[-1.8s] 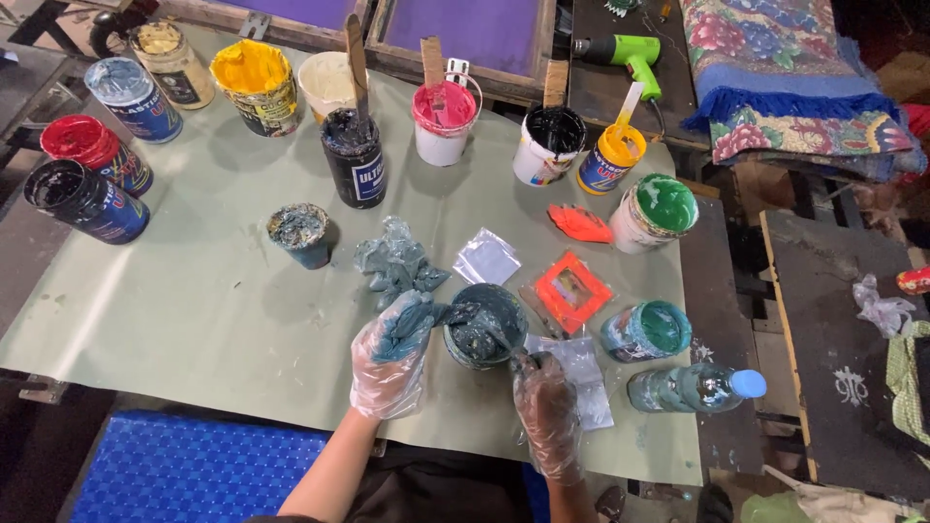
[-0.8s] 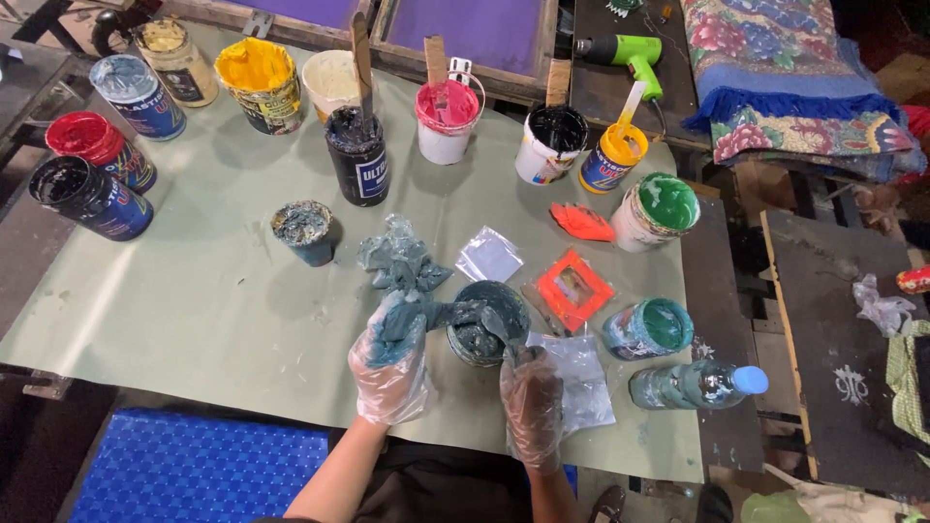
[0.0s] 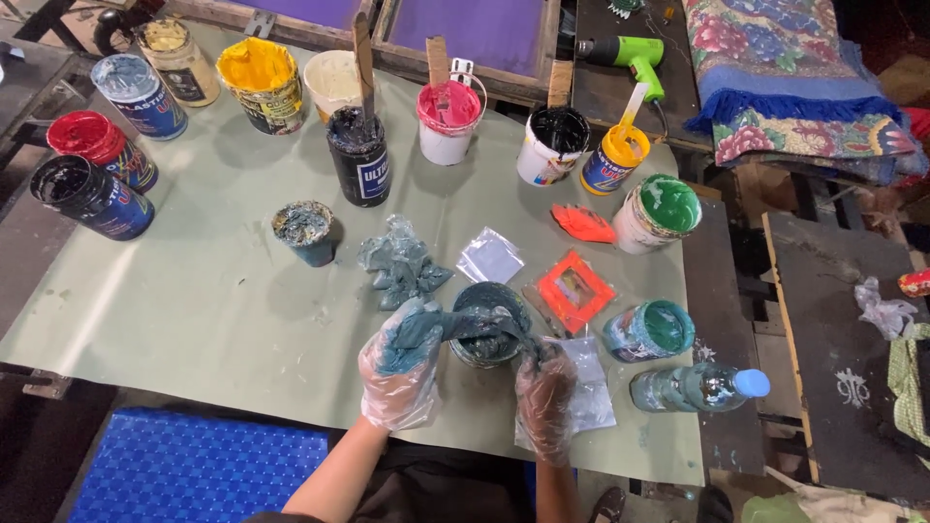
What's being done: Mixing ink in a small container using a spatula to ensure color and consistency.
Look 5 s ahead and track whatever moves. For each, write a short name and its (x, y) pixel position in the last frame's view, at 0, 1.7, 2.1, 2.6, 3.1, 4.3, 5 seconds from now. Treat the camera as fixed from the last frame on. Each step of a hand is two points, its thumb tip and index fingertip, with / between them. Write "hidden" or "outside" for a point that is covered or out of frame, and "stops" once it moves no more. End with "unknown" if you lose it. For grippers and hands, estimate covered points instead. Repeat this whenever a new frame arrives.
wide spatula with teal ink-covered handle: (452, 325) (460, 335) (463, 347) (460, 337) (464, 341) (447, 322) (454, 351)
left hand: (451, 357)/(442, 318) (430, 342)/(453, 328) (443, 361)/(449, 359) (429, 348)/(447, 337) (443, 355)/(453, 343) (421, 326)/(395, 338) (421, 397)/(440, 382)
right hand: (530, 358)/(549, 362) (560, 366)/(550, 362) (545, 372)/(525, 361) (547, 373)/(530, 367) (534, 376)/(521, 364) (554, 363)/(533, 355) (526, 361)/(521, 344)

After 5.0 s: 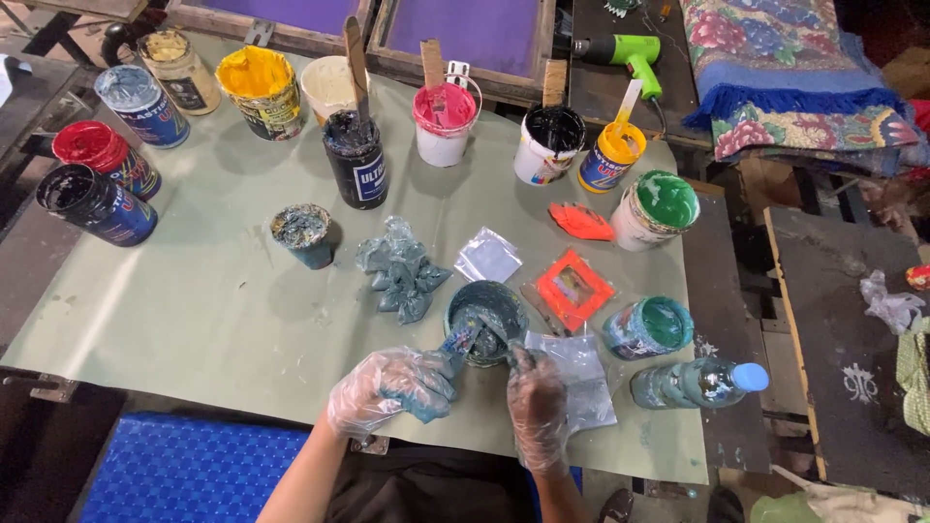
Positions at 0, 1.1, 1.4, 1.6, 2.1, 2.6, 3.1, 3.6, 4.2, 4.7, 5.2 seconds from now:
wide spatula with teal ink-covered handle: (450, 352) (447, 354) (447, 351) (450, 347) (449, 345) (457, 357) (454, 352) (455, 351) (444, 349) (454, 369) (454, 383)
small ink-covered mixing spoon: (504, 340) (509, 331) (523, 321) (519, 324) (520, 326) (525, 327) (521, 332) (514, 329) (520, 322) (408, 241) (299, 201)
left hand: (417, 398)/(437, 383) (404, 407)/(433, 410) (413, 400)/(433, 394) (416, 371)/(426, 359) (430, 354)/(445, 340) (434, 366)/(444, 351) (428, 361)/(442, 346) (436, 361)/(451, 348) (419, 354)/(442, 343) (455, 399)/(465, 371) (453, 407)/(465, 384)
right hand: (525, 361)/(520, 344) (516, 332)/(535, 343) (531, 331)/(550, 342) (533, 339)/(535, 335) (545, 351)/(539, 334) (565, 358)/(540, 342) (545, 340)/(552, 346) (539, 342)/(539, 350) (536, 347)/(547, 330) (425, 247)/(420, 229) (297, 186)/(305, 188)

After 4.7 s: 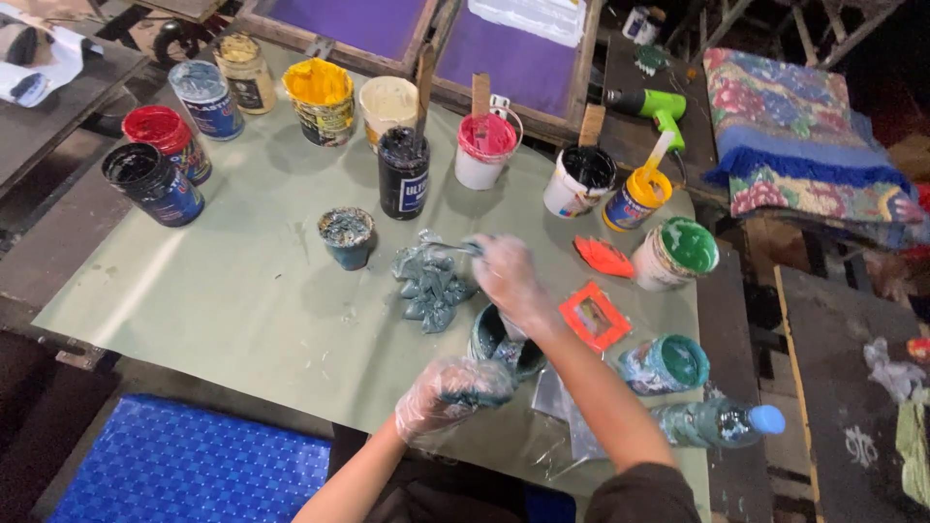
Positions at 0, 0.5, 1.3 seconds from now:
small ink-covered mixing spoon: (462, 248) (361, 201) (344, 215)
right hand: (475, 257)/(472, 240) (361, 187)/(365, 191) (375, 199)/(369, 177)

